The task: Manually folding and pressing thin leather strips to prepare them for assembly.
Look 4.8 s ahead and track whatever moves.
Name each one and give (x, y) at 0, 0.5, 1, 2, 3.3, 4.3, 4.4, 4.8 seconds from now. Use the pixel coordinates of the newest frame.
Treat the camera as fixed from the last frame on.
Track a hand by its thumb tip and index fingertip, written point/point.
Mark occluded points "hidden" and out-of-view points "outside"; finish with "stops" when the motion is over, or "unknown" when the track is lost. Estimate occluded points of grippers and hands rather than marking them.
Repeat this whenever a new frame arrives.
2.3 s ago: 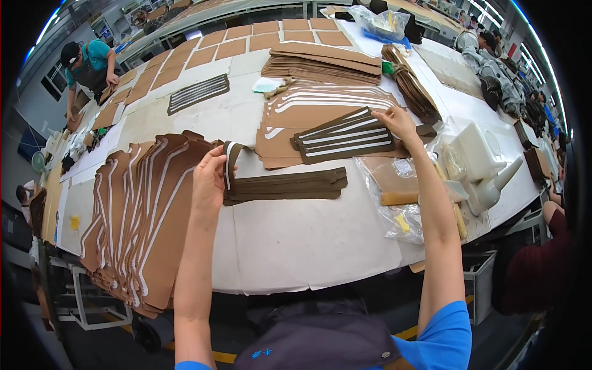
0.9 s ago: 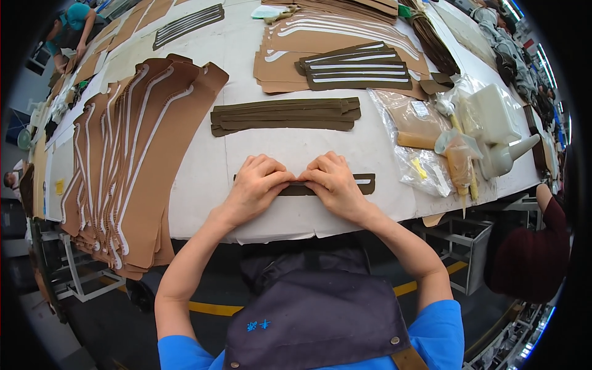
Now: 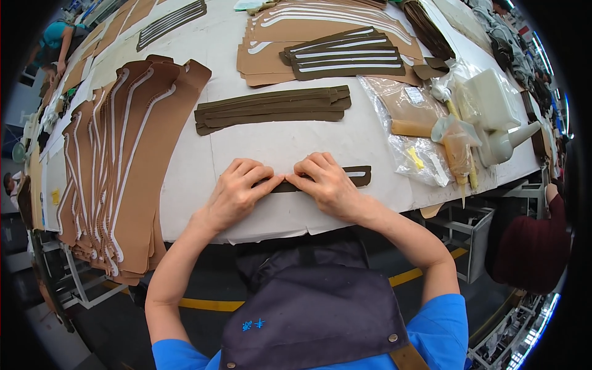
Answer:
left hand: (260, 189)/(280, 177) (216, 195)/(229, 180) (205, 193)/(222, 173) (274, 202)/(297, 181) (331, 203)/(349, 188) (329, 203)/(354, 188) (327, 204)/(352, 187) (324, 201)/(347, 176)
right hand: (305, 187)/(291, 175) (357, 188)/(344, 171) (369, 191)/(355, 174) (375, 201)/(365, 181) (359, 191)/(360, 183) (365, 180)/(363, 169) (364, 185)/(359, 176) (374, 199)/(371, 182)

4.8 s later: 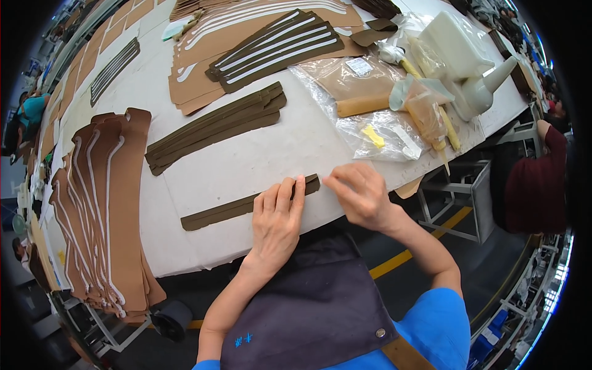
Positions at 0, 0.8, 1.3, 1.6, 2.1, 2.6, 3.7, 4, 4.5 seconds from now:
olive leather strip: (250, 204) (251, 206) (264, 199) (266, 199) (251, 202) (264, 196) (266, 200) stops
left hand: (287, 207)/(302, 177) (291, 205)/(300, 175) (296, 212)/(291, 180) (216, 237)/(213, 208) (197, 242)/(193, 227) (206, 239)/(196, 231) (211, 239)/(197, 228) (210, 239)/(197, 227) (205, 240)/(194, 229)
right hand: (339, 193)/(329, 177) (335, 200)/(321, 176) (316, 213)/(317, 173) (318, 214)/(321, 173) (290, 213)/(282, 187) (211, 223)/(202, 219) (225, 230)/(197, 216) (222, 230)/(194, 214) (219, 228)/(189, 217)

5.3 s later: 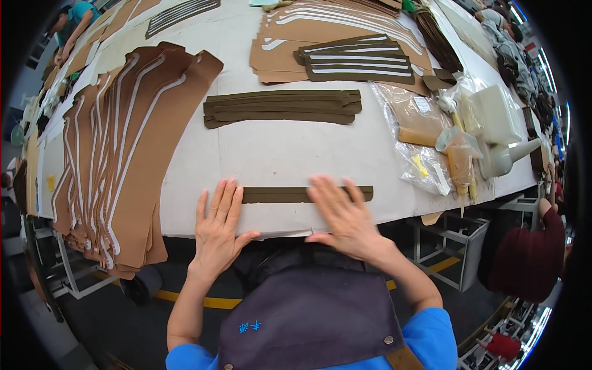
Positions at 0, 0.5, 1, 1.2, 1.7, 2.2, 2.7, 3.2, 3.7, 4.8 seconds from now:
olive leather strip: (296, 194) (297, 198) (279, 127) stops
olive leather strip: (362, 73) (362, 73) (362, 73) (362, 73) (450, 75) (336, 178) (313, 193) (290, 176) stops
left hand: (262, 235)/(236, 187) (269, 204)/(268, 189) (237, 126)/(236, 119) (269, 86)/(276, 79) (307, 73)/(318, 69) (293, 110)/(309, 143) (289, 205)/(284, 189) (279, 176)/(275, 164) (274, 177)/(282, 170) (208, 180)/(219, 157)
right hand: (309, 242)/(314, 187) (331, 204)/(326, 182) (318, 110)/(313, 102) (338, 83)/(336, 82) (478, 77)/(474, 71) (307, 191)/(315, 178) (330, 186)/(318, 170) (298, 173)/(291, 167) (304, 179)/(293, 174) (333, 198)/(329, 171)

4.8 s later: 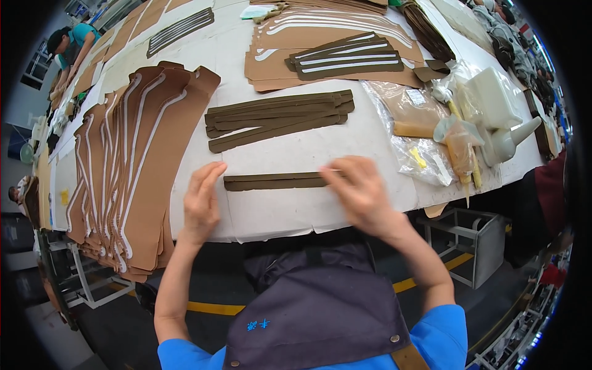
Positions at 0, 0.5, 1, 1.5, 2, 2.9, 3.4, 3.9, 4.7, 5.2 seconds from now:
olive leather strip: (291, 180) (293, 180) (295, 179) (299, 179) (298, 181) (276, 134) stops
olive leather strip: (351, 66) (351, 66) (351, 66) (351, 66) (351, 66) (351, 66) (356, 65) (503, 69) (285, 170) (295, 173)
left hand: (213, 185)/(221, 163) (252, 207)/(238, 172) (318, 219)/(312, 171) (260, 211)/(236, 171) (272, 188)/(265, 175) (277, 80)/(286, 72) (292, 66)/(309, 60) (316, 67)/(318, 63) (265, 176)/(266, 167) (283, 174)/(284, 166)
right hand: (332, 196)/(326, 169) (311, 218)/(320, 169) (332, 213)/(344, 169) (345, 216)/(365, 171) (327, 186)/(322, 167) (331, 83)/(326, 80) (319, 72)/(320, 72) (525, 75)/(521, 68) (309, 165)/(304, 157) (306, 167)/(300, 166)

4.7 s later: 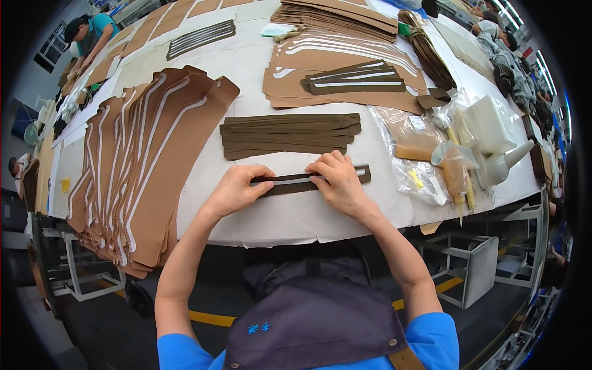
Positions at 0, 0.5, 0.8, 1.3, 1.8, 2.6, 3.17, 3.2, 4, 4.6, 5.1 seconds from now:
olive leather strip: (290, 183) (299, 186) (301, 188) (296, 187) (296, 188) (296, 188) (289, 152) (291, 150) (286, 151) stops
olive leather strip: (358, 85) (358, 85) (358, 85) (358, 85) (358, 85) (358, 85) (358, 85) (358, 85) (452, 68) (409, 98) (432, 154)
olive leather strip: (354, 78) (354, 78) (354, 78) (354, 78) (354, 78) (354, 78) (354, 78) (354, 78) (428, 95) (365, 88) (326, 87)
left hand: (272, 187)/(273, 179) (289, 186)/(290, 179) (280, 189)/(292, 181) (233, 195)/(249, 184) (230, 195)/(241, 174) (253, 206)/(244, 177) (260, 160)/(257, 153) (257, 151)/(254, 144) (324, 91)/(328, 81) (349, 65)/(350, 64) (284, 101)/(295, 113)
right hand: (313, 179)/(309, 171) (310, 182)/(305, 180) (312, 190)/(303, 181) (359, 195)/(349, 180) (337, 199)/(330, 177) (349, 206)/(360, 172) (355, 103)/(350, 98) (355, 97)/(350, 93) (456, 83)/(453, 80) (424, 85)/(418, 80) (425, 173)/(431, 164)

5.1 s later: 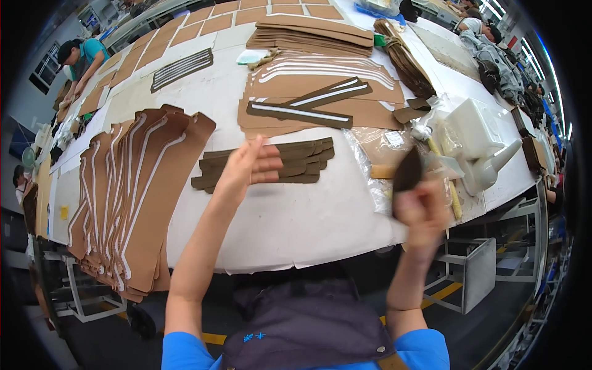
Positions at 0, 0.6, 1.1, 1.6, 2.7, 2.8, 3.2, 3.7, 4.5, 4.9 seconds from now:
olive leather strip: (407, 176) (274, 221) (277, 224) (278, 225) (282, 224) (282, 225) (299, 221) (307, 221) (261, 174) (261, 172)
olive leather strip: (301, 113) (301, 113) (301, 113) (301, 113) (301, 113) (301, 113) (301, 113) (301, 113) (301, 113) (287, 110)
left hand: (257, 133)/(272, 143) (251, 219)/(254, 210) (265, 223)/(269, 217) (241, 231)/(258, 222) (262, 260)/(241, 219) (252, 262)/(230, 223) (262, 234)/(267, 212) (264, 235)/(268, 214) (220, 183)/(219, 178) (262, 144)/(263, 133)
right hand: (398, 198)/(404, 189) (283, 221)/(277, 208) (286, 219)/(279, 217) (306, 228)/(289, 217) (304, 259)/(307, 214) (328, 254)/(336, 209) (305, 252)/(314, 205) (357, 245)/(370, 208) (330, 132)/(331, 125) (325, 121)/(324, 113)

